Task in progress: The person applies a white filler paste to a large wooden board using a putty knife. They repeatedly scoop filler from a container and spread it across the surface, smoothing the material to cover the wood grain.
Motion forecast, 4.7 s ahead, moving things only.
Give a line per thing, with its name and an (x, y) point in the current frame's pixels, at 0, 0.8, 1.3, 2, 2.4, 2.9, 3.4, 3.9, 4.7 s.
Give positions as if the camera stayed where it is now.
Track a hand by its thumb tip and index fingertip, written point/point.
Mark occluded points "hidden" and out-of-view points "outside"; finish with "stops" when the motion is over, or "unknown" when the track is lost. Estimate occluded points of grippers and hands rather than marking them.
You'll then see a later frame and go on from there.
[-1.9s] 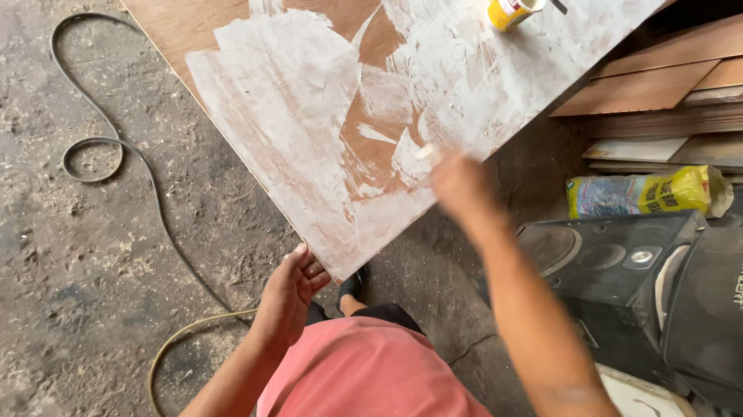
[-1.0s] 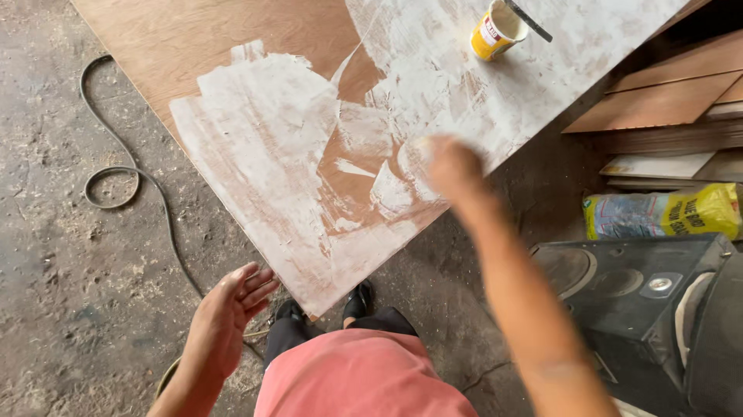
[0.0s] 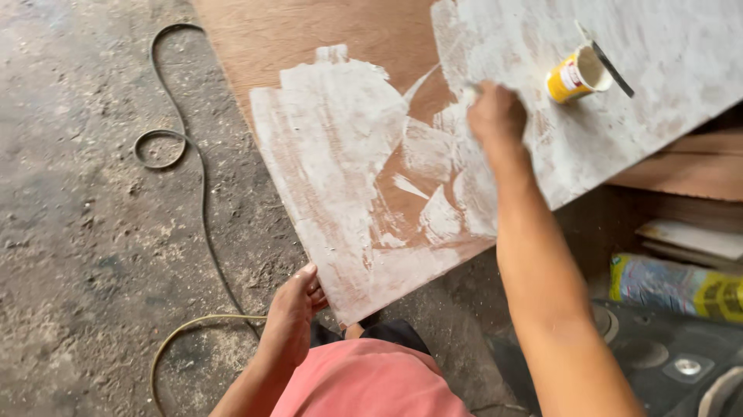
square metal scraper: (476, 93) (339, 186) (324, 255) (479, 231) (532, 270) (552, 239) (528, 237) (495, 233) (557, 222)
left hand: (309, 268)/(332, 267) (229, 276)/(246, 266) (231, 279)/(258, 274) (296, 294)/(318, 284) (316, 303)/(337, 301) (370, 321)/(375, 302) (407, 290)/(405, 275) (410, 294)/(404, 270) (412, 296)/(407, 273)
right hand: (480, 96)/(477, 98) (341, 191)/(336, 182) (321, 269)/(313, 252) (484, 233)/(482, 232) (547, 268)/(537, 254) (560, 239)/(550, 229) (537, 247)/(520, 245) (507, 235)/(488, 235) (569, 228)/(548, 227)

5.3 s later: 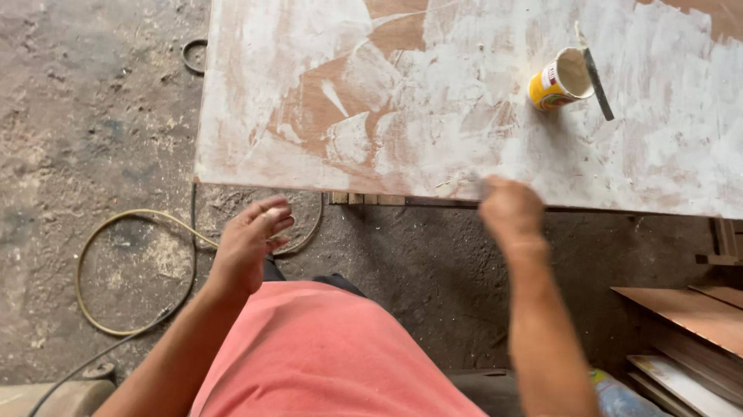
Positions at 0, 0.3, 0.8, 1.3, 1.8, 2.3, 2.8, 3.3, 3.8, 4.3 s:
square metal scraper: (482, 188) (472, 181) (471, 91) (299, 25) (217, 79) (388, 95) (472, 112) (503, 117) (529, 99) (533, 111)
yellow filler tub: (562, 80) (562, 80) (562, 80) (562, 80) (562, 80) (562, 80) (534, 91) (545, 97) stops
dark-handled knife: (593, 73) (593, 73) (593, 73) (593, 73) (593, 73) (593, 73) (551, 68) (548, 84) (582, 135) (561, 109)
left hand: (275, 208)/(283, 203) (303, 211)/(303, 195) (310, 148)/(312, 129) (229, 76)/(228, 61) (195, 51)/(165, 25) (369, 97)/(369, 88) (469, 122)/(449, 103) (499, 117)/(487, 114) (524, 97)/(520, 93) (526, 107)/(527, 102)
right hand: (481, 185)/(486, 204) (477, 189)/(473, 188) (473, 105)/(473, 98) (320, 29)/(328, 37) (232, 70)/(243, 75) (489, 75)/(535, 30) (516, 112)/(557, 61) (570, 102)/(568, 93) (601, 145)/(598, 128) (573, 118)/(571, 113)

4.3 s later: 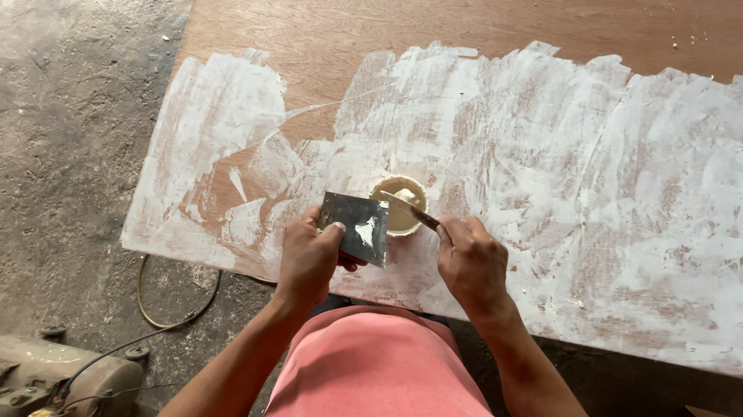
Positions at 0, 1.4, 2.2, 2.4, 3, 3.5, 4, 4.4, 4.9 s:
dark-handled knife: (425, 218) (412, 237) (422, 229) (400, 267) (415, 224) (416, 247) (418, 232) (414, 227) (427, 222)
left hand: (340, 225)/(352, 217) (349, 207)/(364, 209) (346, 223)/(361, 222) (338, 215)/(354, 216) (336, 222)/(352, 219) (333, 227)/(346, 222) (336, 226)/(351, 223) (335, 226)/(349, 225) (342, 223)/(355, 214)
right hand: (440, 229)/(442, 223) (429, 255)/(418, 241) (434, 248)/(429, 233) (422, 275)/(412, 261) (431, 237)/(424, 223) (437, 256)/(429, 244) (432, 247)/(431, 237) (428, 240)/(427, 229) (443, 231)/(441, 222)

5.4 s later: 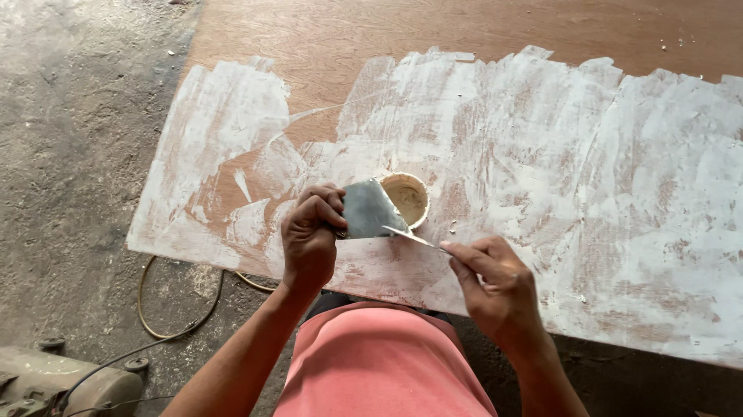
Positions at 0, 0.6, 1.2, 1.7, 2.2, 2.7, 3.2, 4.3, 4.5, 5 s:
square metal scraper: (369, 210) (373, 243) (374, 246) (351, 224) (337, 219) (213, 279) (189, 320) (333, 236) (362, 240) (372, 214)
dark-handled knife: (432, 246) (428, 217) (432, 225) (518, 222) (418, 295) (387, 298) (350, 301) (313, 206) (320, 205) (332, 234)
left hand: (333, 232)/(336, 231) (336, 254)/(336, 252) (335, 254)/(339, 249) (313, 233)/(315, 226) (309, 228)/(305, 214) (192, 283)/(176, 263) (170, 330)/(182, 318) (311, 222)/(318, 232) (317, 210)/(319, 219) (346, 225)/(346, 242)
right hand: (452, 260)/(444, 246) (443, 234)/(439, 224) (445, 240)/(444, 234) (537, 250)/(538, 235) (434, 319)/(430, 309) (374, 344)/(373, 340) (364, 335)/(363, 322) (339, 225)/(369, 199) (358, 240)/(360, 231) (371, 231)/(379, 214)

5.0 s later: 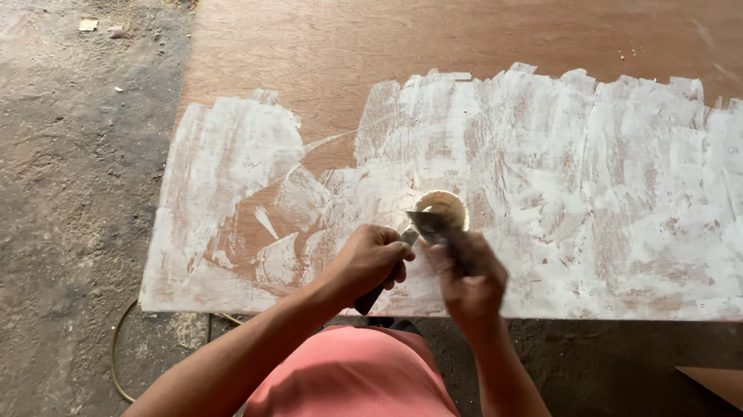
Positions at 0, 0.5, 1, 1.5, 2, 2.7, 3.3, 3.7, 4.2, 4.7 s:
square metal scraper: (437, 232) (472, 211) (473, 215) (429, 239) (466, 225) (544, 203) (543, 238) (532, 284) (551, 201) (475, 362)
yellow filler tub: (440, 215) (440, 215) (440, 215) (440, 215) (440, 215) (440, 215) (438, 221) (426, 246) (401, 376) (439, 339)
dark-handled knife: (395, 257) (407, 254) (404, 256) (412, 240) (397, 247) (410, 210) (320, 233) stops
left hand: (408, 247)/(410, 263) (422, 248)/(420, 261) (420, 248)/(423, 262) (419, 252)/(411, 254) (404, 253)/(396, 257) (417, 234)/(408, 198) (437, 271)/(414, 203) (440, 264)/(400, 215) (418, 400)/(367, 361) (463, 354)/(404, 325)
right hand: (439, 249)/(444, 231) (467, 215)/(466, 215) (469, 217)/(469, 220) (440, 259)/(439, 251) (460, 234)/(463, 232) (545, 209)/(549, 206) (545, 246)/(550, 243) (533, 281)/(544, 275) (552, 202)/(551, 193) (467, 350)/(457, 347)

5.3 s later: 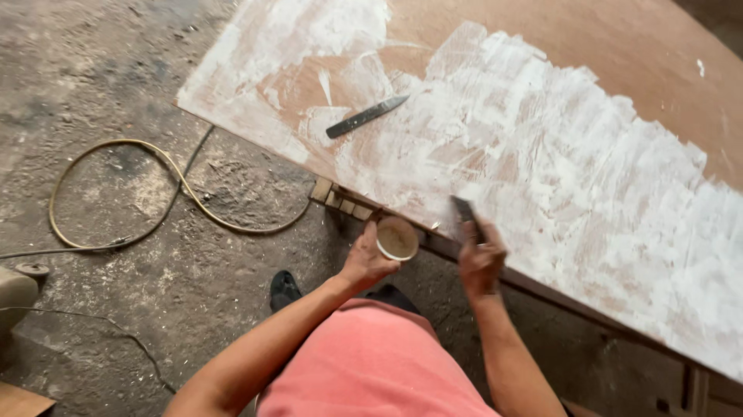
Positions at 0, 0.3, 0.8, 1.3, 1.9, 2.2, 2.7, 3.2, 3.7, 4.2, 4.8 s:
square metal scraper: (467, 219) (452, 229) (433, 183) (396, 145) (396, 149) (394, 147) (394, 147) (394, 147) (389, 153) (225, 81) (146, 135)
yellow filler tub: (396, 239) (403, 242) (314, 211) (271, 126) (280, 32) (258, 2) outside outside stops
dark-handled knife: (367, 117) (367, 117) (367, 117) (367, 117) (367, 117) (372, 104) (374, 144) (435, 197) (487, 202) (304, 127) hidden
left hand: (397, 261)/(381, 228) (406, 264)/(392, 223) (321, 242)/(297, 177) (287, 159)/(236, 91) (286, 68)/outside (257, 33)/outside outside (362, 90)/(370, 55) (383, 149)/(417, 133) (205, 62)/(211, 57) (122, 122)/(130, 110)
right hand: (468, 220)/(465, 217) (455, 236)/(450, 230) (434, 176)/(452, 167) (411, 129)/(412, 125) (415, 128)/(428, 126) (340, 103)/(356, 118) (359, 155)/(363, 165) (420, 203)/(429, 207) (478, 214)/(487, 210) (315, 140)/(308, 123) (257, 159)/(247, 148)

